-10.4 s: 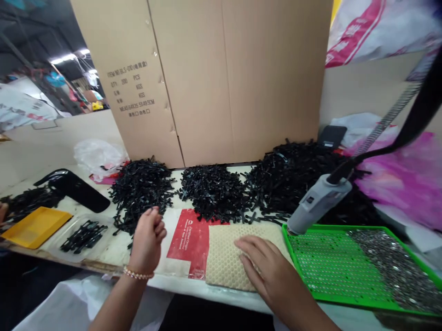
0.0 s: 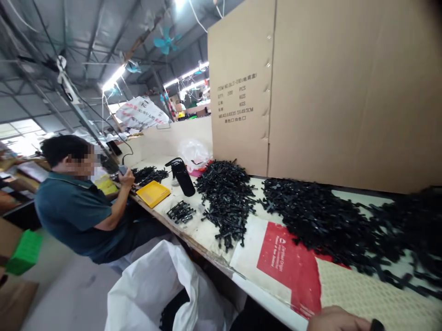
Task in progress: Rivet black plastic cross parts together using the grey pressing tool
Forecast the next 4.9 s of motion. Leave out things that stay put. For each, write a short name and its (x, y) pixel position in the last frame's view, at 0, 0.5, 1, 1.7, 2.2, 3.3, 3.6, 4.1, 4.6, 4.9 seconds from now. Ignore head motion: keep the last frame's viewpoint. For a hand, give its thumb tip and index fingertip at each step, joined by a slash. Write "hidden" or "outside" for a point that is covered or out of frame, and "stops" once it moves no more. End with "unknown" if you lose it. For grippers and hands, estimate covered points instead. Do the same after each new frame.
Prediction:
short black plastic strip: hidden (313, 291) (334, 311) (355, 326) (316, 296) (313, 300) outside outside (349, 330) (343, 329)
long black plastic strip: hidden (375, 322) (336, 322) outside (323, 317) (316, 320) outside outside outside outside
black plastic cross part: hidden hidden hidden hidden (409, 272) (349, 272) (344, 316) outside outside outside

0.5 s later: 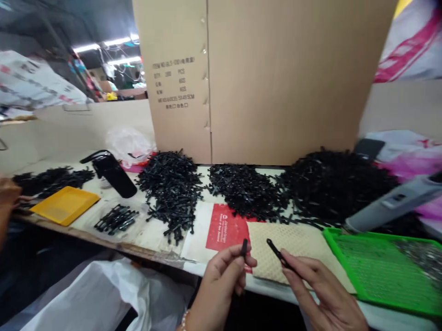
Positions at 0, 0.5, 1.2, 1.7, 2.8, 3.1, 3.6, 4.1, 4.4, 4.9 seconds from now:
short black plastic strip: (244, 249) (257, 257) (269, 261) (246, 252) (244, 256) (262, 271) (269, 270) (265, 267) (263, 267) (262, 263)
long black plastic strip: (278, 253) (258, 264) (268, 267) (251, 265) (246, 270) (265, 286) (275, 286) (268, 279) (266, 276) (264, 275)
black plastic cross part: hidden hidden hidden (292, 212) (265, 224) (263, 257) (279, 262) (276, 269) (269, 270) (267, 263)
left hand: (247, 255)/(248, 249) (261, 265)/(263, 259) (273, 268)/(274, 268) (249, 251)/(253, 257) (242, 251)/(246, 256) (263, 266)/(266, 270) (271, 268)/(271, 270) (266, 266)/(266, 261) (264, 268)/(264, 262) (262, 265)/(262, 261)
right hand: (290, 276)/(280, 256) (282, 291)/(266, 271) (289, 293)/(272, 271) (285, 211)/(281, 206) (267, 219)/(264, 209) (265, 258)/(259, 249) (286, 260)/(280, 252) (287, 270)/(277, 262) (275, 278)/(271, 265) (273, 270)/(270, 261)

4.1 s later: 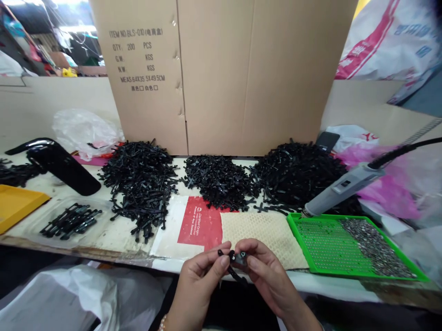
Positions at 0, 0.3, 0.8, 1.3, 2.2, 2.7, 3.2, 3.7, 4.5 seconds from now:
short black plastic strip: (230, 257) (228, 258) (227, 254) (225, 256) (232, 275) (234, 272) (234, 269) (220, 255) (217, 255)
long black plastic strip: (231, 269) (230, 267) (228, 266) (226, 270) (233, 288) (234, 289) (233, 283) (220, 268) (219, 271)
black plastic cross part: (240, 258) (234, 260) (233, 253) (238, 247) (235, 254) (235, 254) (236, 254) (225, 242) (222, 244)
left hand: (230, 258)/(232, 252) (228, 259)/(230, 253) (226, 257)/(228, 252) (226, 257)/(229, 258) (240, 279)/(244, 292) (242, 276)/(243, 280) (242, 274)/(246, 283) (225, 263)/(233, 269) (224, 258)/(228, 265)
right hand: (249, 258)/(242, 251) (238, 267)/(236, 255) (237, 260)/(237, 250) (241, 251)/(240, 241) (237, 255)/(235, 242) (236, 255)/(234, 244) (239, 258)/(236, 243) (223, 248)/(222, 233) (223, 249)/(220, 234)

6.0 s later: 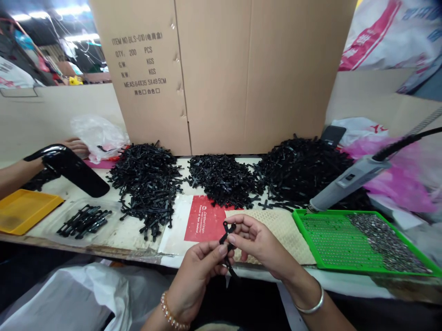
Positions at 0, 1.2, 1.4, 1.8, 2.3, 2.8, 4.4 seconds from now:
short black plastic strip: (225, 243) (213, 234) (223, 234) (236, 231) (237, 233) (232, 233) hidden
long black plastic strip: (227, 260) (210, 239) (220, 240) (233, 235) (234, 237) (229, 238) hidden
black plastic cross part: (227, 232) (221, 243) (231, 243) (244, 240) (246, 243) (240, 243) hidden
left hand: (227, 246)/(232, 248) (216, 237)/(217, 240) (228, 238)/(228, 241) (245, 239)/(241, 234) (246, 240)/(242, 236) (241, 240)/(238, 235) (98, 171)/(99, 168)
right hand: (227, 236)/(224, 223) (224, 251)/(223, 240) (234, 253)/(231, 239) (247, 249)/(244, 233) (249, 251)/(244, 236) (243, 249)/(239, 237) (108, 140)/(95, 133)

